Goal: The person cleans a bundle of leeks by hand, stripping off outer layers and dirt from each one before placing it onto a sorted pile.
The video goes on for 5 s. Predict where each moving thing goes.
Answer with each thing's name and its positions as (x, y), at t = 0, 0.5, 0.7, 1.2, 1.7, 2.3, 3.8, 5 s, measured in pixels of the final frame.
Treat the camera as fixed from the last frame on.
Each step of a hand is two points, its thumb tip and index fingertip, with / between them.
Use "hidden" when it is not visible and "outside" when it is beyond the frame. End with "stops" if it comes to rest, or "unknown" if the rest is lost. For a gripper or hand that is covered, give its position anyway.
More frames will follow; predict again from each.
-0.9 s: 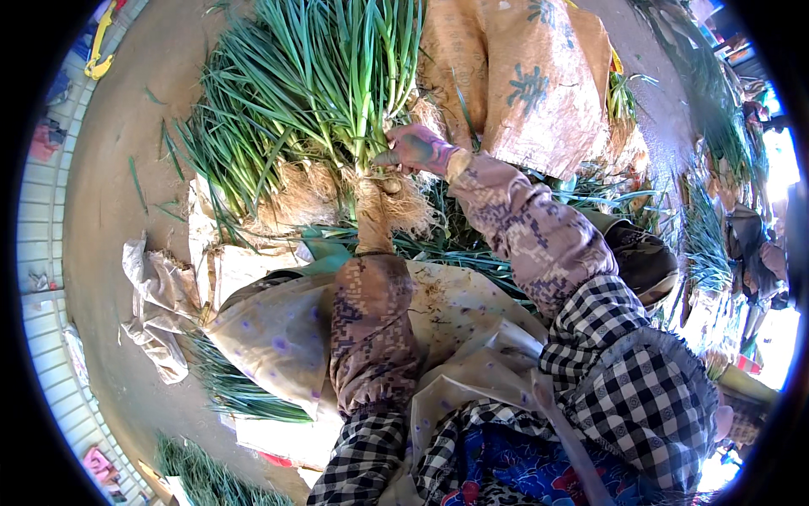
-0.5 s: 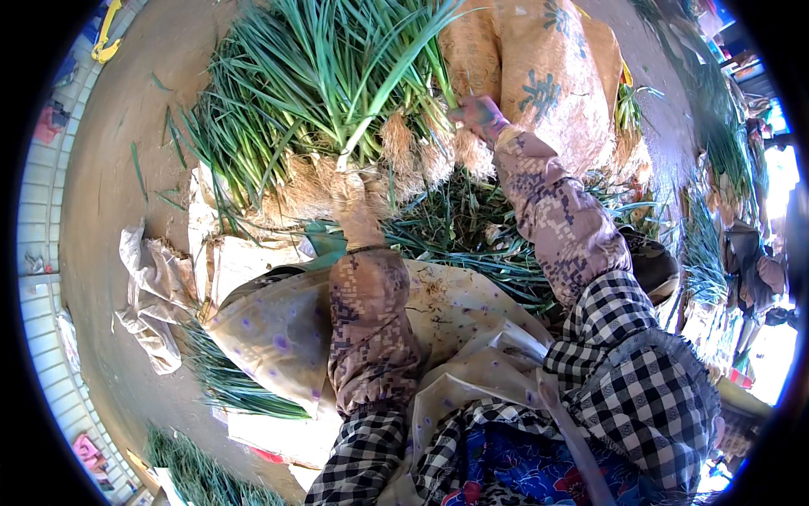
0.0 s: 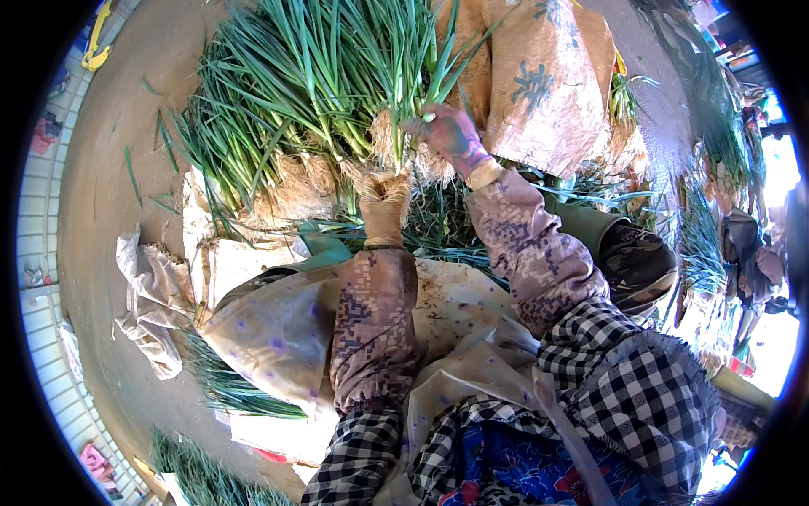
small bunch of thin leeks: (407, 99) (451, 132) (480, 147) (599, 195) hidden hidden hidden hidden
thick single leek: hidden hidden hidden (383, 100) (383, 129) (397, 129) (422, 115) (366, 123)
left hand: (404, 175)/(393, 174) (417, 182)/(435, 177) (432, 178)/(451, 184) (366, 152)/(379, 154) (384, 200)/(403, 208) (398, 207)/(408, 210) (432, 254)/(430, 246) (404, 185)/(406, 170)
right hand: (420, 111)/(421, 102) (447, 162)/(436, 153) (456, 185)/(449, 178) (560, 192)/(552, 188) (414, 156)/(409, 148) (402, 170)/(402, 177) (424, 162)/(421, 166) (439, 185)/(445, 176)

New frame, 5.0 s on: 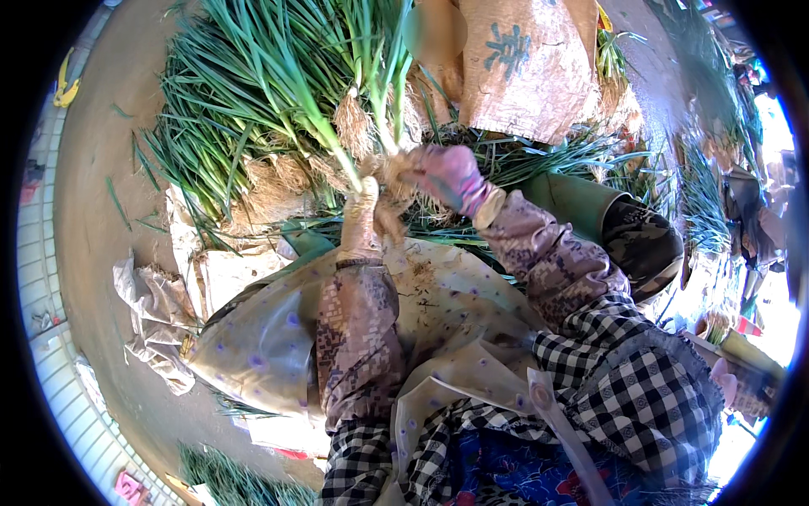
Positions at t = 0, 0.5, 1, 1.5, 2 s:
thick single leek: (319, 123) (327, 136) (321, 143) (316, 152) (325, 137)
pair of slender leeks: (388, 99) (377, 132) (363, 140) (361, 149) (371, 133)
left hand: (368, 182)/(370, 165) (379, 198)/(378, 181) (374, 204)/(377, 192) stops
right hand: (409, 173)/(415, 163) (372, 102)/(382, 89) (370, 129)/(374, 131) (500, 161)/(487, 153) (396, 186)/(389, 161)

